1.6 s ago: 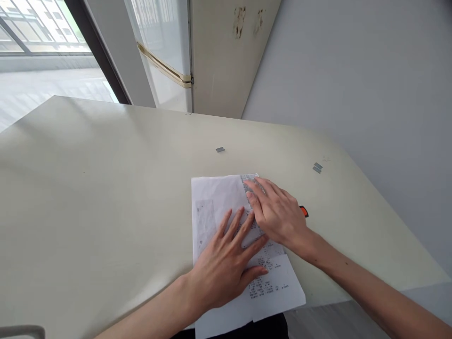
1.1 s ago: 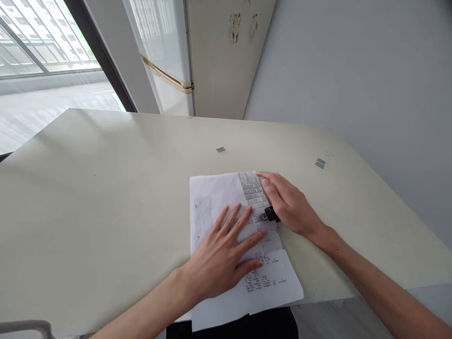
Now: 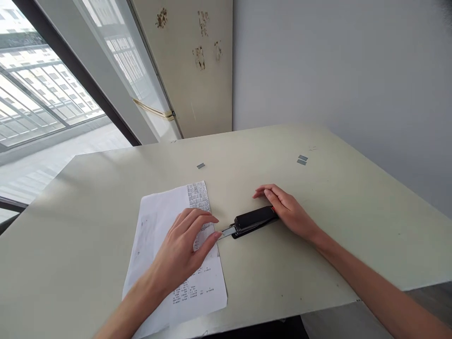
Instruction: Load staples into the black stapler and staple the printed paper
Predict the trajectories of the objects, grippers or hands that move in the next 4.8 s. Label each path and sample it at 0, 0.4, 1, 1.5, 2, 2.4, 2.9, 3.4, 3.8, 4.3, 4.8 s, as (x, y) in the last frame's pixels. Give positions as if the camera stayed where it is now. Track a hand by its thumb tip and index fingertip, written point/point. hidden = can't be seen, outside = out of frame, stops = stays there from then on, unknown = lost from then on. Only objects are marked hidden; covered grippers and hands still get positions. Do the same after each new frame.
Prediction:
strip of staples: (228, 232) (229, 232) (229, 231) (230, 230) (224, 222) (248, 204) (298, 164) (302, 169) stops
strip of staples: (201, 166) (201, 166) (201, 166) (201, 166) (201, 166) (201, 166) (201, 166) (197, 165) (204, 185) (219, 230) (225, 232)
left hand: (218, 233)/(220, 225) (227, 243)/(234, 233) (225, 243)/(227, 235) (227, 239)/(226, 237) (218, 217)/(216, 216) (225, 204)/(227, 200) (195, 178)/(195, 179) (200, 166)/(202, 165) (194, 191)/(202, 185) (218, 234)/(224, 225) (225, 235)/(229, 230)
right hand: (267, 190)/(257, 193) (265, 192)/(257, 201) (264, 192)/(257, 203) (265, 192)/(257, 203) (245, 230)/(241, 214) (258, 206)/(253, 204) (304, 167)/(299, 168) (297, 174)/(295, 171) (280, 187)/(274, 185) (276, 189)/(271, 188) (274, 195)/(269, 192)

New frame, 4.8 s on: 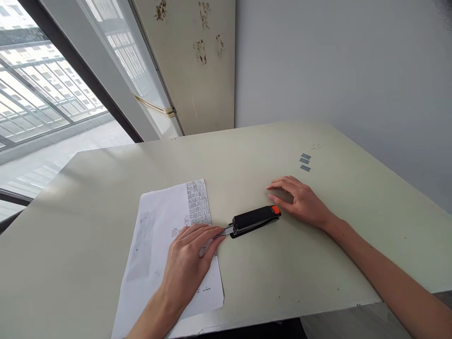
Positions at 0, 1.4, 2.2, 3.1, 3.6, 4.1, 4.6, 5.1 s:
black stapler: (254, 220) (254, 220) (251, 223) (241, 232) (238, 233) (239, 231) (236, 235) (237, 235)
printed paper: (172, 250) (172, 250) (172, 250) (182, 262) (200, 266) (214, 258) stops
left hand: (221, 236)/(226, 231) (222, 234)/(225, 231) (234, 238)/(229, 233) (183, 191)/(180, 198) (207, 193)/(199, 202) (218, 189)/(210, 198) stops
right hand: (273, 195)/(269, 192) (274, 196)/(269, 195) (261, 180)/(241, 198) (234, 201)/(234, 206) (225, 208)/(224, 200) (219, 199)/(222, 192) (216, 207)/(220, 194) (216, 207)/(222, 196)

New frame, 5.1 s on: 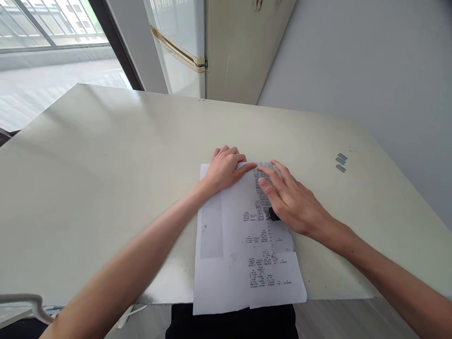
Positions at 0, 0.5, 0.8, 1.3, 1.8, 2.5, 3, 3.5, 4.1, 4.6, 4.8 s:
black stapler: (275, 214) (300, 210) (296, 212) (288, 209) (304, 211) (303, 210) (302, 209) (304, 211) (302, 212) (289, 215) (256, 212)
printed paper: (244, 231) (244, 231) (244, 231) (205, 233) (202, 229) (206, 196) (258, 152) (305, 160) (303, 165) stops
left hand: (256, 165)/(243, 172) (254, 164)/(243, 171) (252, 164)/(242, 171) (221, 159)/(215, 159) (209, 205)/(212, 178) (214, 198)/(220, 168) (268, 155)/(263, 139) (317, 158)/(309, 145) (261, 177)/(258, 186) (228, 163)/(243, 167) (214, 161)/(223, 160)
right hand: (261, 181)/(257, 172) (259, 187)/(253, 173) (261, 181)/(256, 168) (296, 219)/(289, 203) (339, 207)/(314, 203) (336, 204)/(312, 205) (336, 202)/(310, 204) (340, 203)/(311, 204) (328, 212)/(308, 206) (300, 210)/(285, 216) (269, 203)/(255, 210)

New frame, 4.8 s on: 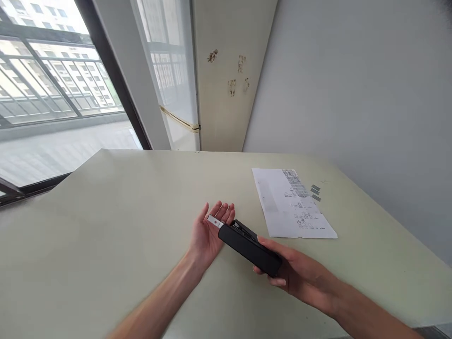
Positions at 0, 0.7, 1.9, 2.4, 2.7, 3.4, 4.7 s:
black stapler: (249, 248) (249, 201) (216, 177) stops
strip of staples: hidden hidden (214, 222) (320, 190) (320, 192) (320, 192) (325, 197)
left hand: (212, 205)/(219, 204) (207, 203)/(207, 185) (203, 196)/(221, 196) (210, 196)/(222, 197) (208, 196)/(219, 196) stops
right hand: (257, 238)/(249, 246) (251, 201)/(253, 199) (212, 223)/(209, 224) (323, 190)/(322, 193) (313, 196)/(318, 181) (316, 191)/(315, 186) (319, 198)/(314, 189)

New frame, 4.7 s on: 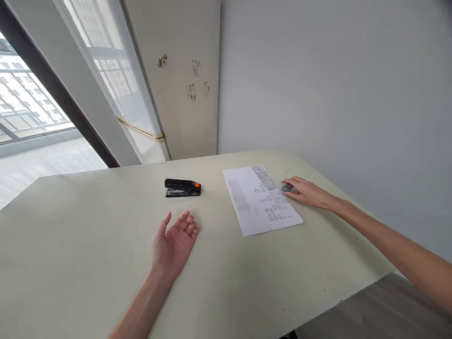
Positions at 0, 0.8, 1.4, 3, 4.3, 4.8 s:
strip of staples: hidden (295, 189) (293, 201) hidden hidden hidden
strip of staples: (290, 190) (256, 245) (251, 255) hidden hidden hidden
pair of staple strips: (287, 187) (253, 239) (248, 249) hidden hidden hidden
left hand: (174, 215)/(184, 213) (252, 224)/(254, 224) (242, 233)/(249, 232) unknown
right hand: (285, 192)/(281, 184) (298, 191)/(294, 186) (295, 207)/(290, 198) outside outside outside

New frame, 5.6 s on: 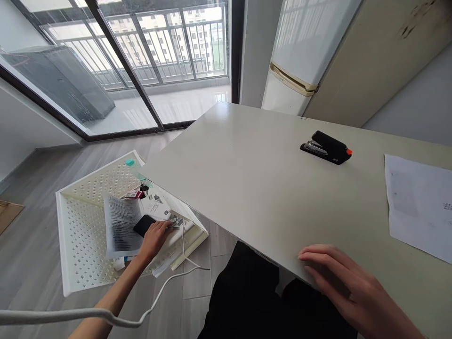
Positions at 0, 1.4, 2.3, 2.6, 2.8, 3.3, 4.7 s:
bunch of silver staple strips: hidden (172, 226) (170, 229) (156, 234) (143, 231) (269, 166) (328, 142)
left hand: (173, 229)/(174, 226) (176, 231)/(173, 225) (174, 233)/(171, 228) (160, 237)/(159, 229) (149, 239)/(150, 225) (269, 172)/(266, 163) unknown
right hand: (311, 273)/(301, 264) (311, 274)/(302, 265) (311, 271)/(302, 263) (310, 277)/(301, 267) (307, 284)/(296, 275) (356, 274)/(344, 272) outside/(442, 216)

